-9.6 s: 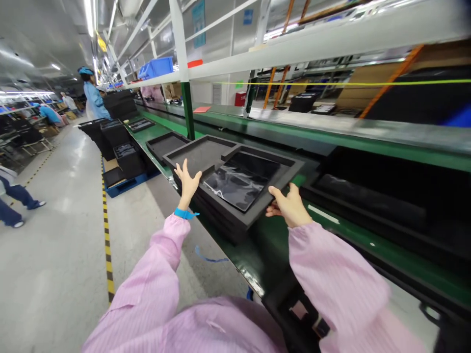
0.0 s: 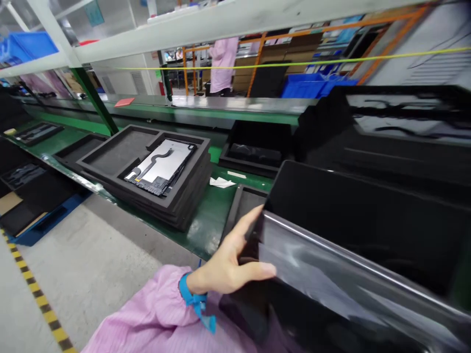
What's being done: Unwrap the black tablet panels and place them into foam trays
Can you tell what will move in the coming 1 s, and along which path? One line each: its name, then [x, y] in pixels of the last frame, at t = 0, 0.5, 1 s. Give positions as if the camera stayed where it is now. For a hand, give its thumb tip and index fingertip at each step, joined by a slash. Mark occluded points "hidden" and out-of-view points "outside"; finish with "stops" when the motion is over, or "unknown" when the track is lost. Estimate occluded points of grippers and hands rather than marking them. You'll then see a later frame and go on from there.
black tablet panel with silver back: [361, 260] [333, 290] [326, 284]
left hand: [289, 278]/[266, 203] [248, 270]/[242, 215] [241, 260]/[239, 211]

